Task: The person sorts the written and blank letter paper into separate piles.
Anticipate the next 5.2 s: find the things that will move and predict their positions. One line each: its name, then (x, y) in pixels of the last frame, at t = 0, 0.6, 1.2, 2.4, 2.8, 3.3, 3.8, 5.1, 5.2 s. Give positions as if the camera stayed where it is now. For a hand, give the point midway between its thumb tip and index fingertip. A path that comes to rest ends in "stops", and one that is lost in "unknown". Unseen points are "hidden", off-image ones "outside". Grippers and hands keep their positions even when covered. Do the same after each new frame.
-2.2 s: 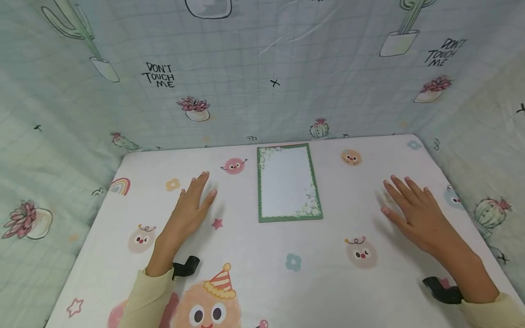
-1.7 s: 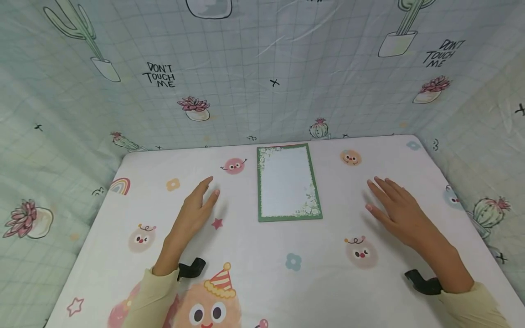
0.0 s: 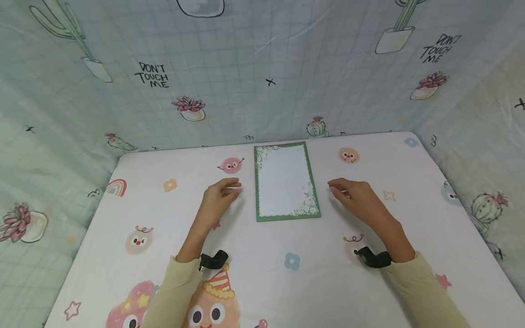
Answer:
green-bordered letter paper: (285, 181) (285, 181) (285, 181) (280, 181) (281, 180) (288, 175) (289, 174) (301, 175) (302, 175)
left hand: (237, 185) (244, 178) (250, 174) (257, 170) (255, 166) (261, 171) (258, 171) (268, 172) (270, 172)
right hand: (330, 187) (319, 179) (313, 173) (307, 169) (304, 167) (309, 165) (315, 166) (329, 168) (331, 168)

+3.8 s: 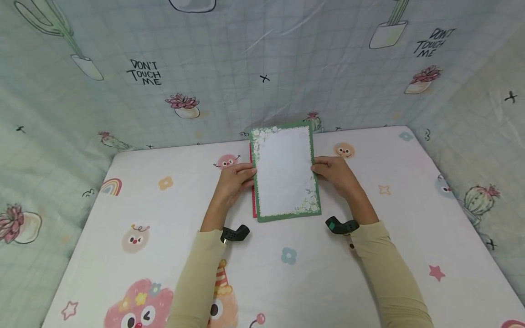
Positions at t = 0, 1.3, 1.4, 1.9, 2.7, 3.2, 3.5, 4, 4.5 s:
green-bordered letter paper: (285, 171) (296, 172) (298, 171) (307, 171) (322, 171) (330, 171) (335, 172) (343, 173) (345, 172)
left hand: (254, 168) (264, 169) (266, 169) (275, 170) (290, 167) (298, 167) (302, 169) (310, 168) (312, 169)
right hand: (311, 163) (324, 165) (326, 164) (335, 166) (350, 165) (360, 162) (364, 164) (372, 163) (374, 162)

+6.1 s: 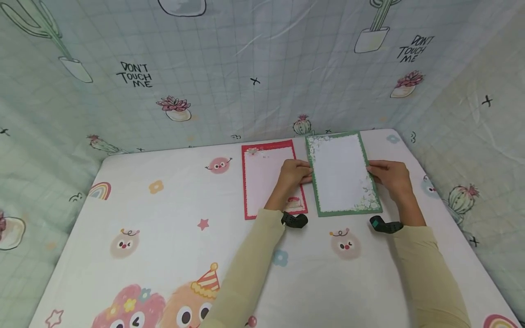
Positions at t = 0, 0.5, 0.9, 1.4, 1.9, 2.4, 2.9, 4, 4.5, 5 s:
left hand: (310, 168) (311, 167) (310, 166) (290, 164) (248, 167) (233, 172) (234, 175) (242, 173) (247, 172) (241, 173)
right hand: (369, 165) (369, 164) (369, 164) (368, 159) (343, 160) (319, 166) (304, 171) (297, 172) (291, 170) (292, 168)

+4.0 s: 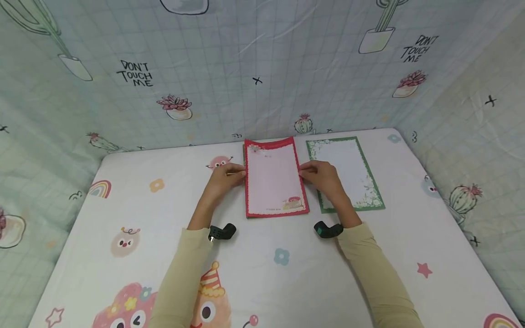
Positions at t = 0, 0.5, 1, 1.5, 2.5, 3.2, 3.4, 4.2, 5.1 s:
red-bordered letter paper: (275, 178) (273, 180) (271, 175) (268, 176) (259, 176) (257, 178) (256, 177) (246, 178) (244, 180)
left hand: (243, 172) (248, 172) (243, 173) (240, 176) (231, 178) (228, 180) (227, 180) (217, 180) (216, 181)
right hand: (298, 171) (293, 170) (293, 168) (289, 172) (287, 172) (285, 175) (284, 175) (274, 175) (272, 176)

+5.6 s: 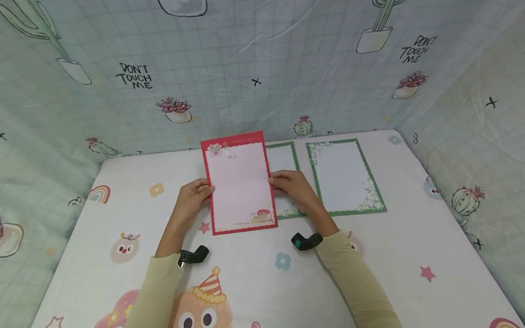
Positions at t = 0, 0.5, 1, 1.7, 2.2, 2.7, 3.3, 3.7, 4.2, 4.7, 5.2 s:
red-bordered letter paper: (240, 183) (236, 186) (231, 187) (229, 186) (225, 183) (226, 182) (222, 184) (221, 185) (218, 185) (212, 187) (210, 187)
left hand: (212, 185) (207, 188) (202, 189) (198, 189) (196, 185) (193, 182) (189, 183) (189, 185) (187, 184) (180, 184) (180, 182)
right hand: (267, 179) (264, 182) (260, 181) (257, 181) (254, 178) (254, 172) (252, 175) (251, 176) (248, 176) (239, 177) (236, 177)

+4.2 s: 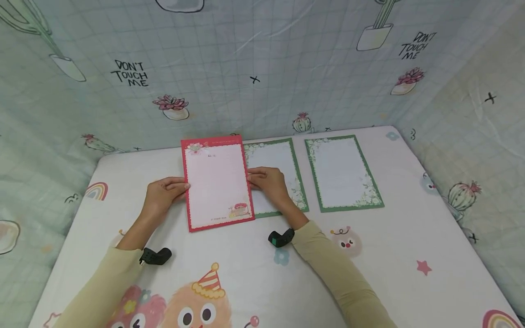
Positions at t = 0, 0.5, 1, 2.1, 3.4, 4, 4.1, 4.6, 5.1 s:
left hand: (185, 182) (179, 182) (178, 180) (176, 181) (205, 185) (234, 185) (237, 186) (241, 185) (245, 181)
right hand: (246, 174) (237, 175) (235, 175) (234, 175) (277, 168) (300, 172) stops

